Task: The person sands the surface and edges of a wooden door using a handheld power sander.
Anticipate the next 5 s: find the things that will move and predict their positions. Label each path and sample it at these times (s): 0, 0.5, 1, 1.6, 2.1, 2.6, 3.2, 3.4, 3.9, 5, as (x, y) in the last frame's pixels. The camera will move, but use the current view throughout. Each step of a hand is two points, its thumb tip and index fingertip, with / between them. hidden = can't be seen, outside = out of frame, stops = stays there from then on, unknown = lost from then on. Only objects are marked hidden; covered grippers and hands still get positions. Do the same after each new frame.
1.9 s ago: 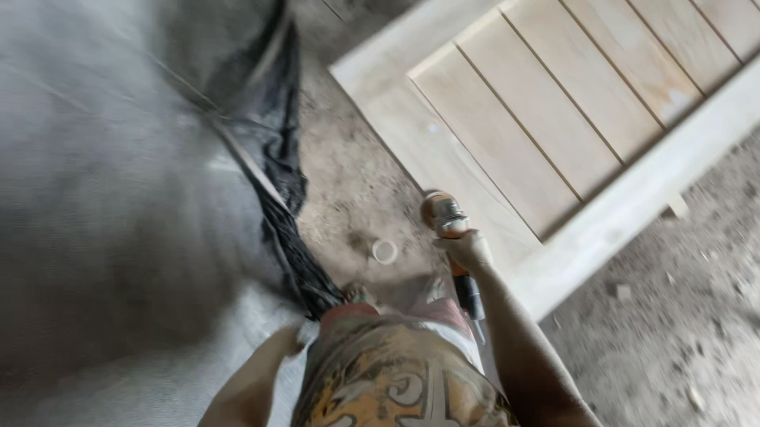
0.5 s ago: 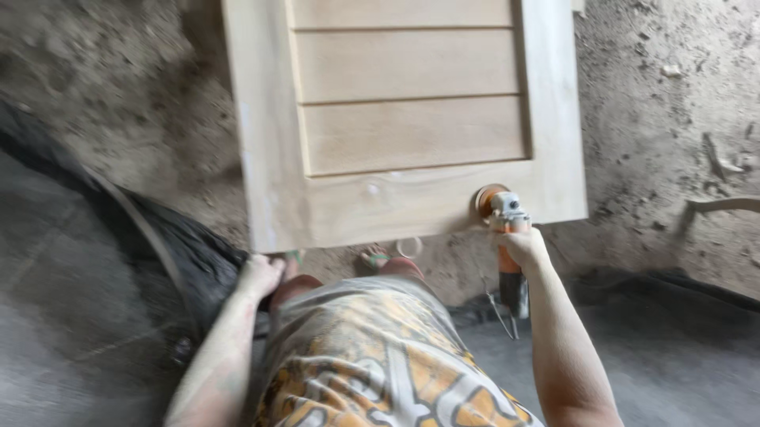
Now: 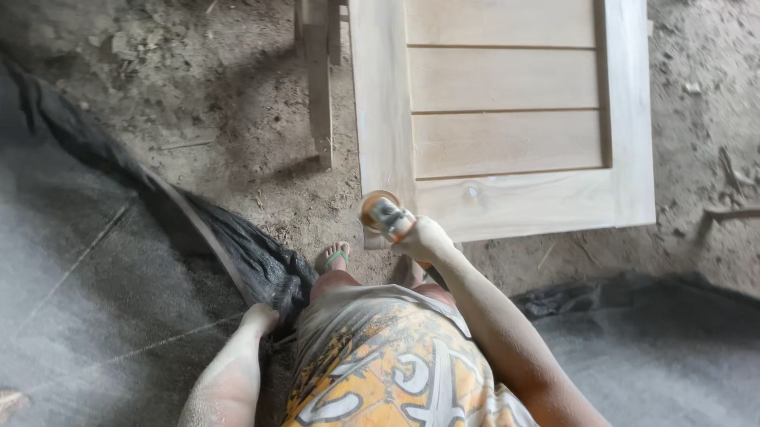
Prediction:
orange and black power sander: (401, 230) (501, 222) (625, 227) (666, 346) (679, 285) (731, 197) (596, 179) (594, 161) (567, 124) (553, 144)
left hand: (281, 309)/(277, 314) (312, 254)/(308, 249) (412, 216)/(414, 200) (505, 190)/(508, 172) (488, 185)/(474, 184) (526, 194)/(520, 184) (637, 227)/(616, 228) (603, 259)/(590, 260) (543, 287)/(532, 291) (565, 296)/(555, 293)
right hand: (398, 249)/(407, 236) (485, 226)/(496, 220) (620, 212)/(629, 209) (692, 352)/(669, 325) (702, 293)/(672, 274) (753, 184)/(715, 176) (594, 192)/(577, 183) (590, 167)/(576, 161) (571, 142)/(563, 132) (561, 160)/(555, 150)

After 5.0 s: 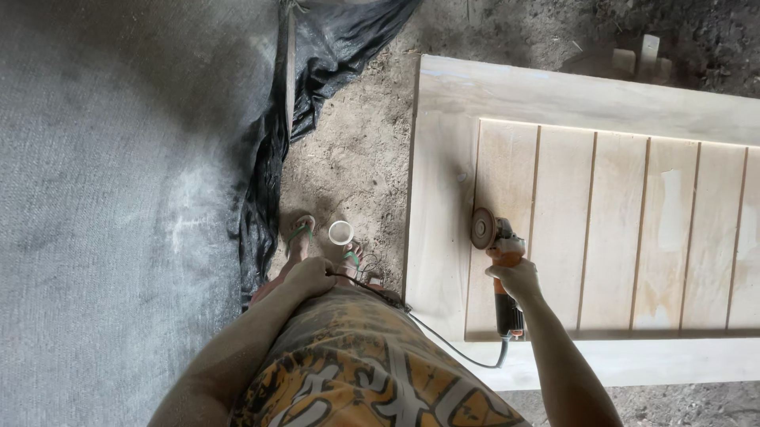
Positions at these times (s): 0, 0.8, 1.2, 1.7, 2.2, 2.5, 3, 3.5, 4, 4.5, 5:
orange and black power sander: (506, 263) (510, 193) (513, 173) (511, 168) (508, 236) (505, 279) (502, 342) (500, 368) (507, 299) (512, 223) (525, 237)
left hand: (332, 280)/(333, 275) (324, 272)/(325, 268) (329, 269)/(321, 267) (319, 273)/(321, 267) (331, 282)/(325, 278) (336, 290)/(330, 284) (366, 312)/(364, 304) (376, 320)/(375, 311) (359, 292)/(360, 287) (350, 289)/(348, 281) (331, 291)/(328, 282)
right hand: (488, 273)/(496, 270) (490, 204)/(502, 201) (495, 180)/(509, 178) (491, 176)/(508, 173) (490, 246)/(503, 246) (488, 290)/(499, 287) (487, 352)/(497, 336) (483, 376)/(491, 372) (488, 310)/(500, 311) (494, 234)/(510, 234) (518, 236)/(516, 217)

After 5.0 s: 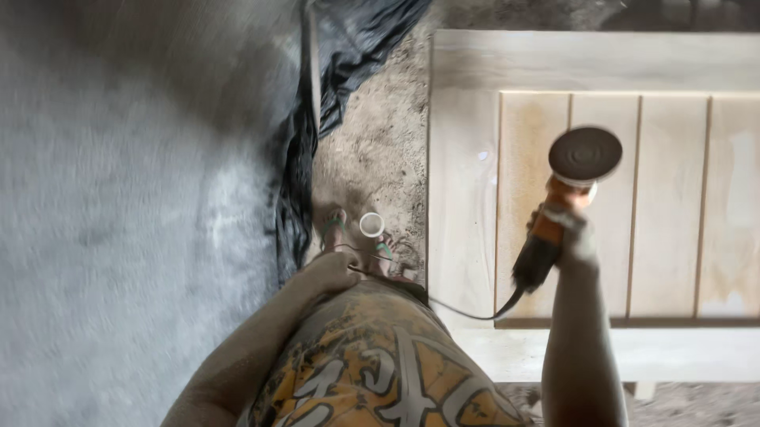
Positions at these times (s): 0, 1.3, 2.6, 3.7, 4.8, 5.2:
orange and black power sander: (558, 213) (400, 403) (251, 339) (347, 337) (387, 301) (397, 282)
left hand: (357, 278)/(354, 269) (483, 138)/(499, 115) (420, 117)/(441, 112) (323, 254)/(375, 314) (460, 315)/(490, 329) (459, 316)/(489, 330)
right hand: (550, 212)/(548, 193) (410, 416)/(411, 397) (245, 362)/(280, 368) (354, 342)/(361, 356) (391, 308)/(398, 303) (399, 290)/(405, 286)

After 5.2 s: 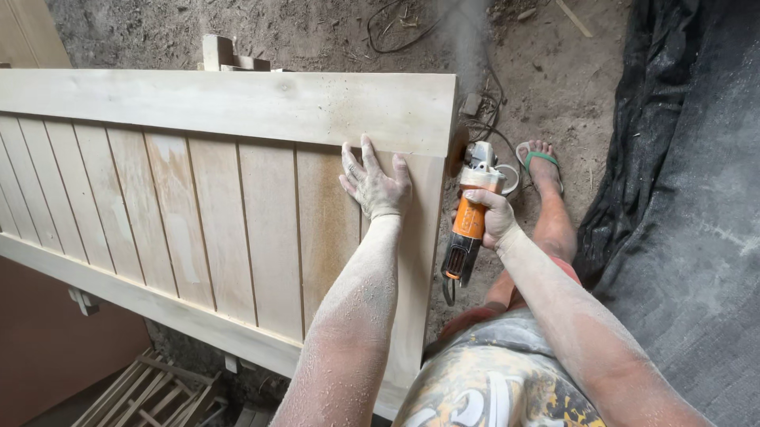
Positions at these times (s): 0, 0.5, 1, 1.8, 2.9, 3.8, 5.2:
orange and black power sander: (474, 205) (481, 196) (475, 194) (476, 196) (482, 163) (487, 150) (472, 186)
right hand: (473, 197)/(464, 192) (476, 189)/(468, 182) (472, 187)/(464, 180) (472, 186)/(464, 178) (479, 157)/(470, 149) (482, 137)/(474, 131) (469, 181)/(458, 176)

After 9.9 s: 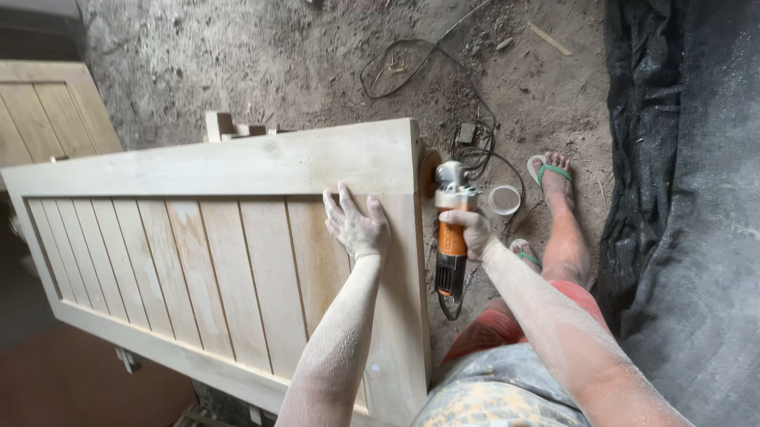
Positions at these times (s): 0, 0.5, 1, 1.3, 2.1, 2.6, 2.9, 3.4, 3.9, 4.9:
orange and black power sander: (452, 223) (454, 216) (449, 217) (449, 219) (452, 218) (454, 179) (452, 223) (455, 190) (453, 204) (455, 214)
right hand: (449, 217)/(444, 208) (448, 212)/(443, 200) (444, 213)/(437, 200) (445, 215)/(438, 200) (444, 219)/(439, 205) (448, 181)/(442, 168) (445, 222)/(440, 207) (445, 197)/(440, 177) (446, 208)/(440, 191) (446, 218)/(442, 195)

